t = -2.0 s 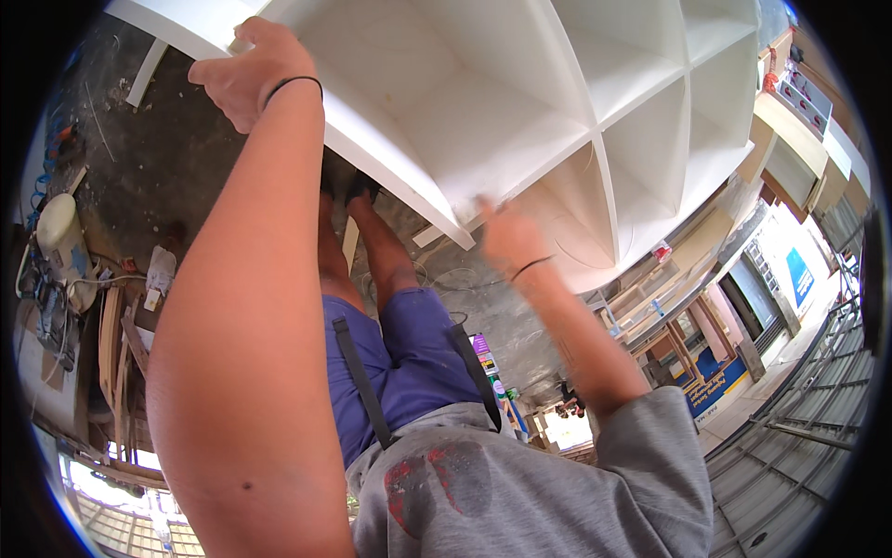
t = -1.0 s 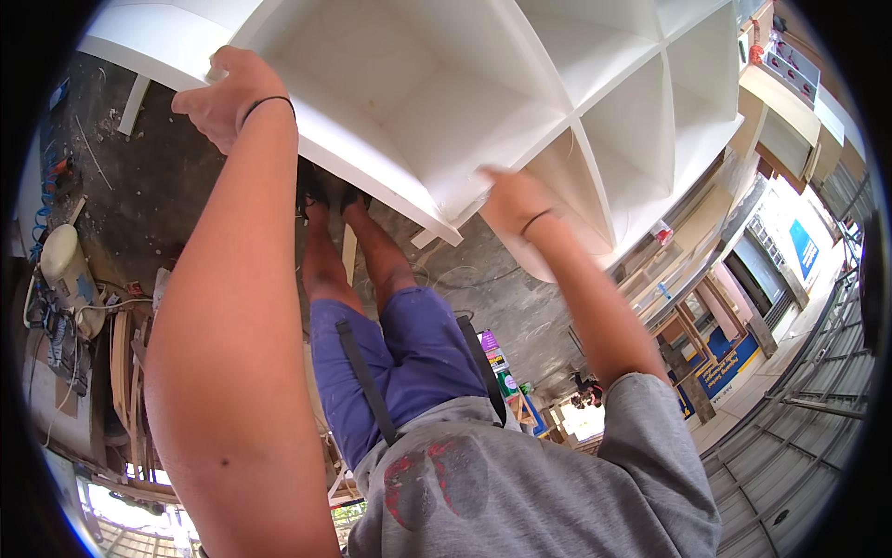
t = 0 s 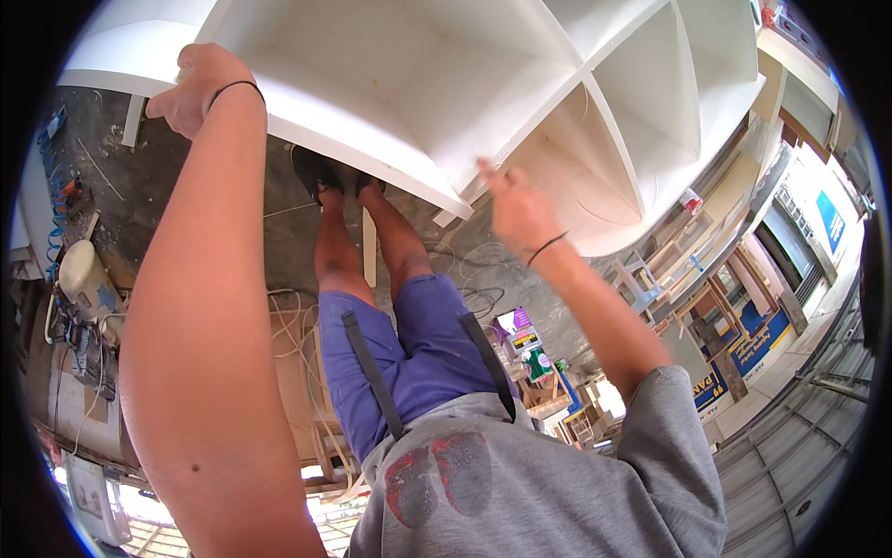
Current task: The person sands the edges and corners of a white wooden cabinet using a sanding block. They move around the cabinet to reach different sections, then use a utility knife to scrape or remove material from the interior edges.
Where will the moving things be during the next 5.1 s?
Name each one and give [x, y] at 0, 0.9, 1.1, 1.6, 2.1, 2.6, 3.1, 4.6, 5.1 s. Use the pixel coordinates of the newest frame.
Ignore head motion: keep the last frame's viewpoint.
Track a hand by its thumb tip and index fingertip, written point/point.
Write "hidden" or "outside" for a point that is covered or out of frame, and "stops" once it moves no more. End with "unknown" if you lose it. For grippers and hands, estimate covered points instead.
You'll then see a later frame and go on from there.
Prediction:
flat metal utility blade: [485, 170] [491, 152] [458, 191] [485, 166] [488, 168] [548, 157] [558, 143] [476, 199] [478, 198]
left hand: [189, 64]/[169, 108] [188, 57]/[171, 100] [193, 57]/[177, 99] [201, 57]/[183, 97] [206, 58]/[192, 91] [465, 168]/[450, 141] [465, 198]/[453, 197] [217, 57]/[211, 62] [218, 63]/[190, 84]
right hand: [496, 199]/[482, 165] [497, 179]/[484, 150] [477, 203]/[465, 176] [485, 196]/[477, 170] [495, 181]/[486, 159] [565, 147]/[542, 145] [568, 154]/[554, 138] [491, 209]/[486, 195] [493, 208]/[487, 196]

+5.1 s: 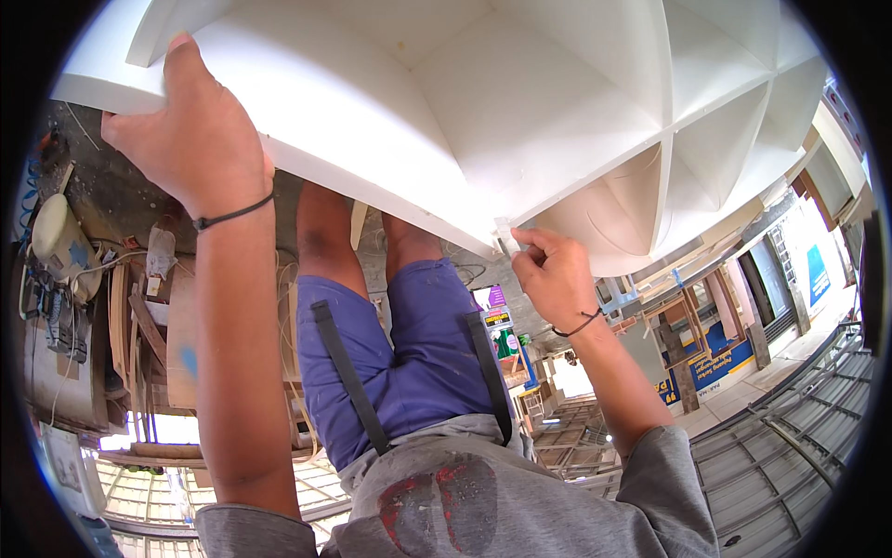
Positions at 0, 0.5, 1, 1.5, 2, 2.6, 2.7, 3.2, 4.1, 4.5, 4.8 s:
flat metal utility blade: [507, 240] [505, 237] [502, 237] [507, 235] [557, 236] [579, 257] [585, 260] [636, 226] [635, 105] [563, 143] [630, 113]
left hand: [192, 36]/[154, 62] [185, 39]/[159, 52] [190, 34]/[151, 69] [189, 35]/[143, 67] [465, 169]/[444, 127] [470, 194]/[447, 190] [474, 172]/[446, 164] [605, 204]/[596, 153] [132, 26]/[94, 86] [139, 35]/[108, 85] [140, 32]/[103, 84]
right hand: [522, 258]/[516, 237] [517, 256]/[513, 236] [516, 251]/[511, 231] [518, 244]/[511, 222] [560, 244]/[560, 215] [583, 270]/[582, 243] [588, 271]/[585, 250] [630, 237]/[624, 219] [643, 137]/[634, 107] [583, 168]/[568, 140] [639, 148]/[626, 117]

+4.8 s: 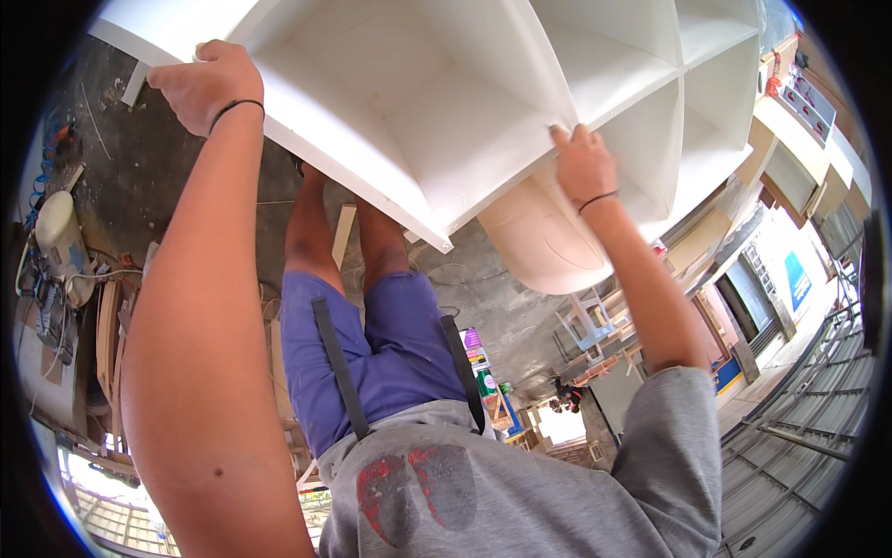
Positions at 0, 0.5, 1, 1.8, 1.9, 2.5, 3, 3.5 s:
flat metal utility blade: [552, 130] [562, 128] [522, 151] [557, 130] [558, 129] hidden hidden hidden
right hand: [562, 157]/[549, 133] [580, 151]/[562, 128] [539, 173]/[520, 154] [564, 155]/[551, 139] [575, 148]/[564, 134] [534, 169]/[522, 156] [491, 201]/[481, 191] [539, 165]/[528, 155]

